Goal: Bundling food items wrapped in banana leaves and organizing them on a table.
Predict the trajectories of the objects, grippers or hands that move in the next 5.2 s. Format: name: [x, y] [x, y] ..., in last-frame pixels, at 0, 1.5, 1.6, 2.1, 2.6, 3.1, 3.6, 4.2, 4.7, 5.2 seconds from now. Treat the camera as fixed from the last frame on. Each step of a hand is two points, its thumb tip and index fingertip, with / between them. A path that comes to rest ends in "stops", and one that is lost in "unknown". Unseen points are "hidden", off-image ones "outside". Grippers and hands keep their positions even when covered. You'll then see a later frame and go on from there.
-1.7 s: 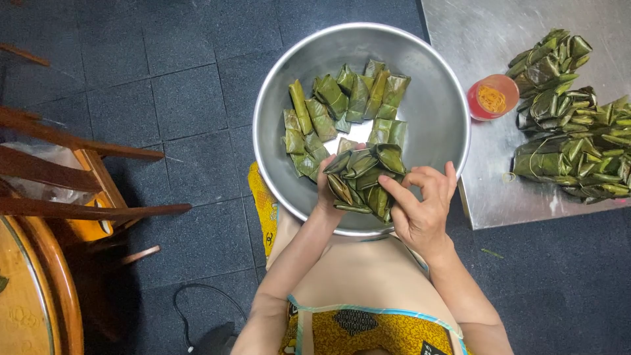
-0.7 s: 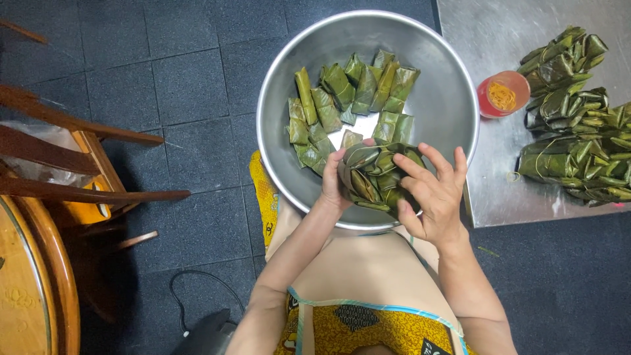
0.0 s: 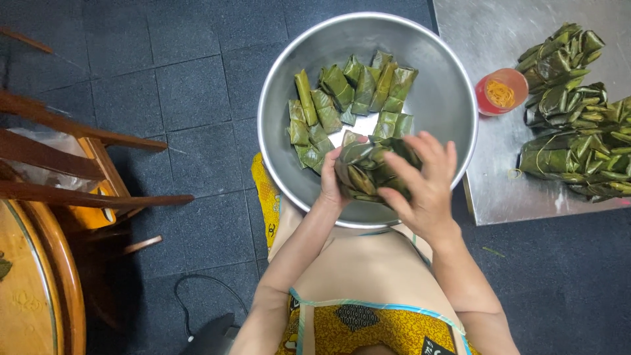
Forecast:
large bundle of banana leaf packets: [375, 171] [374, 172] [374, 172] [374, 171] [380, 174] [436, 189] [526, 156] [521, 126] stops
left hand: [340, 147]/[365, 138] [340, 147]/[365, 137] [340, 147]/[366, 138] [342, 148]/[366, 138] [375, 141]/[393, 143] [420, 154]/[433, 159] [410, 144]/[420, 144] [307, 160]/[317, 156] [297, 163]/[299, 158] [311, 170]/[314, 164]
right hand: [378, 186]/[386, 154] [398, 183]/[385, 178] [397, 184]/[386, 179] [376, 186]/[390, 181] [355, 199]/[372, 155] [439, 209]/[478, 153] [526, 161]/[573, 142] [515, 110]/[558, 96] [490, 106]/[504, 93] [379, 98]/[392, 93]

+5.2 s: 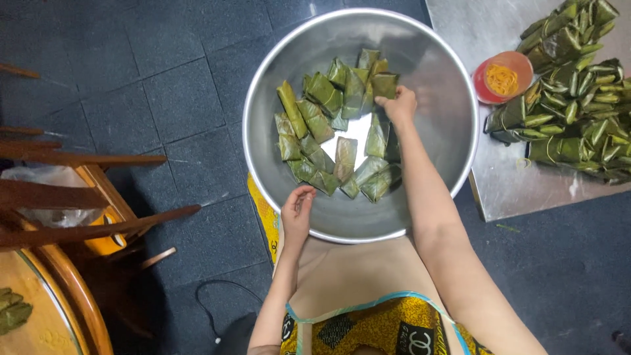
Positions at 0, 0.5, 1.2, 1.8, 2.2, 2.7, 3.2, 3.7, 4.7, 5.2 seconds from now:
small stack of banana leaf packets: [385, 87] [395, 134] [429, 157] [384, 175] [375, 182] [359, 186] [360, 194] [313, 201] [309, 220] [317, 216]
left hand: [309, 196]/[312, 188] [362, 149]/[355, 135] [371, 182]/[361, 165] [378, 175]/[377, 160] [370, 182]/[365, 165] [349, 188]/[354, 173] [361, 206]/[360, 181] [303, 210]/[327, 171] [299, 229]/[317, 190] [309, 224]/[329, 184]
right hand: [374, 100]/[388, 92] [386, 138]/[400, 136] [423, 159]/[427, 145] [397, 173]/[397, 159] [378, 191]/[389, 160] [352, 196]/[360, 156] [374, 199]/[375, 168] [527, 173]/[527, 173] [500, 78]/[501, 74] [517, 76]/[519, 80]

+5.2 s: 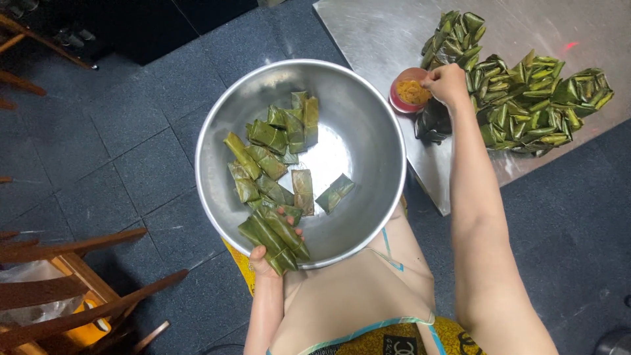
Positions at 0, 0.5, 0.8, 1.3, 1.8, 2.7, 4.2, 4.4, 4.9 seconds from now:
small stack of banana leaf packets: [273, 240] [313, 198] [310, 222] [287, 221] [250, 217] [311, 245] [310, 196] [311, 197] [316, 199]
yellow rubber band: [424, 86] [334, 184] [342, 184] [334, 191] [325, 198] hidden hidden hidden [314, 196]
left hand: [265, 248]/[281, 207] [307, 206]/[317, 173] [302, 234]/[324, 193] [281, 233]/[306, 196] [240, 227]/[259, 189] [323, 254]/[325, 228] [276, 211]/[276, 202] [265, 209]/[267, 199] [276, 208]/[275, 198]
right hand: [421, 81]/[424, 84] [336, 183]/[334, 179] [354, 163]/[354, 155] [335, 190]/[323, 195] [372, 187]/[369, 183] [323, 257]/[296, 197] [309, 198]/[324, 164] [318, 207]/[318, 178] [327, 193]/[326, 174]

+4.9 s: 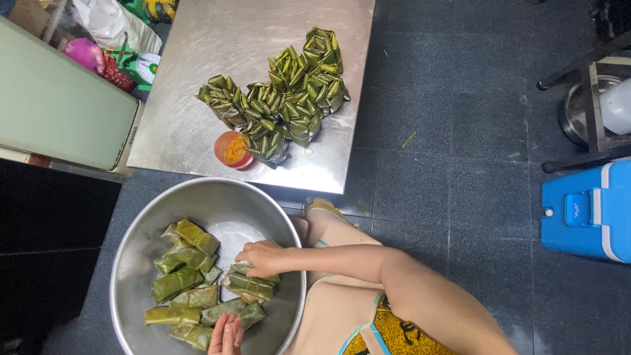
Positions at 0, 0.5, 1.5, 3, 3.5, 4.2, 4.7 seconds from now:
small stack of banana leaf packets: [250, 283] [252, 282] [252, 282] [252, 282] [252, 282] [215, 280] [219, 305]
yellow rubber band: [247, 283] [249, 280] [249, 280] [249, 280] [249, 280] [213, 281] [218, 296]
left hand: [228, 324]/[225, 315] [229, 329]/[228, 321] [247, 312]/[246, 304] [255, 322]/[252, 315] [257, 320]/[248, 312] [214, 305]/[193, 302] [202, 301]/[209, 273]
right hand: [247, 274]/[236, 261] [244, 229]/[237, 222] [253, 231]/[249, 228] [268, 237]/[264, 234] [255, 228]/[247, 227] [234, 286]/[202, 257] [234, 312]/[187, 296]

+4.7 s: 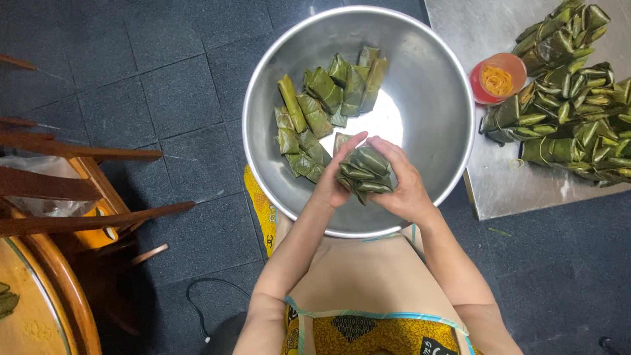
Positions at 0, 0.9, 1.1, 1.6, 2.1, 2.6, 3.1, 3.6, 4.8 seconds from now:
small stack of banana leaf packets: [364, 172] [323, 169] [334, 163] [352, 169] [354, 167] [353, 162] [346, 158] [347, 156] [342, 150]
yellow-green banana leaf packet: [375, 83] [376, 80] [384, 90] [368, 140] [395, 154] [441, 151] [399, 172] [366, 182] [354, 140]
yellow rubber band: [355, 157] [323, 169] [334, 162] hidden hidden hidden hidden hidden hidden
left hand: [342, 143]/[362, 130] [333, 175]/[316, 165] [345, 168]/[317, 160] [354, 167]/[337, 137] [346, 159]/[346, 150] [372, 146]/[379, 143] [346, 151]/[347, 152] [347, 153]/[344, 153] [354, 159]/[356, 160]
right hand: [365, 190]/[374, 142] [358, 100]/[386, 74] [390, 99]/[388, 86] [377, 154]/[368, 123] [395, 170]/[404, 140] [443, 169]/[442, 147] [392, 193]/[406, 159] [367, 206]/[367, 171] [353, 159]/[366, 126]

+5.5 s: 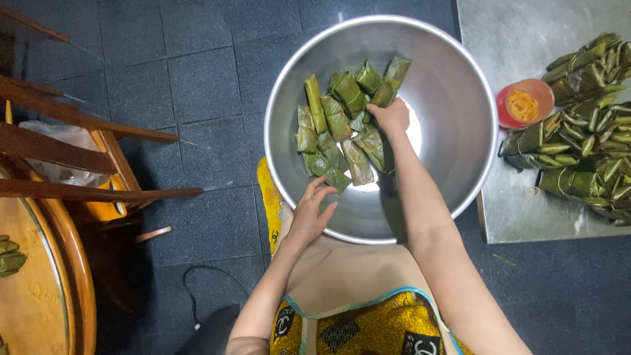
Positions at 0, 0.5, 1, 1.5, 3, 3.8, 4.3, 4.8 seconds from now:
small stack of banana leaf packets: [372, 150] [372, 150] [372, 150] [391, 144] [377, 146] [372, 138] [375, 141] [379, 142]
yellow-green banana leaf packet: [370, 146] [370, 146] [370, 146] [392, 151] hidden hidden hidden hidden
green banana leaf packet: [381, 99] [395, 142] [433, 188] [442, 152] [397, 150] [386, 145] [381, 140] [381, 140]
left hand: [334, 203]/[337, 191] [369, 160]/[364, 136] [378, 176]/[378, 151] [387, 145]/[386, 140] [379, 147]/[378, 143] [370, 147]/[366, 145] [370, 146]/[369, 139] [371, 161]/[373, 145]
right hand: [365, 109]/[387, 108] [381, 161]/[379, 123] [426, 198]/[433, 174] [466, 158]/[455, 148] [402, 169]/[403, 154] [381, 160]/[381, 147] [385, 142]/[406, 113] [502, 156]/[551, 128]

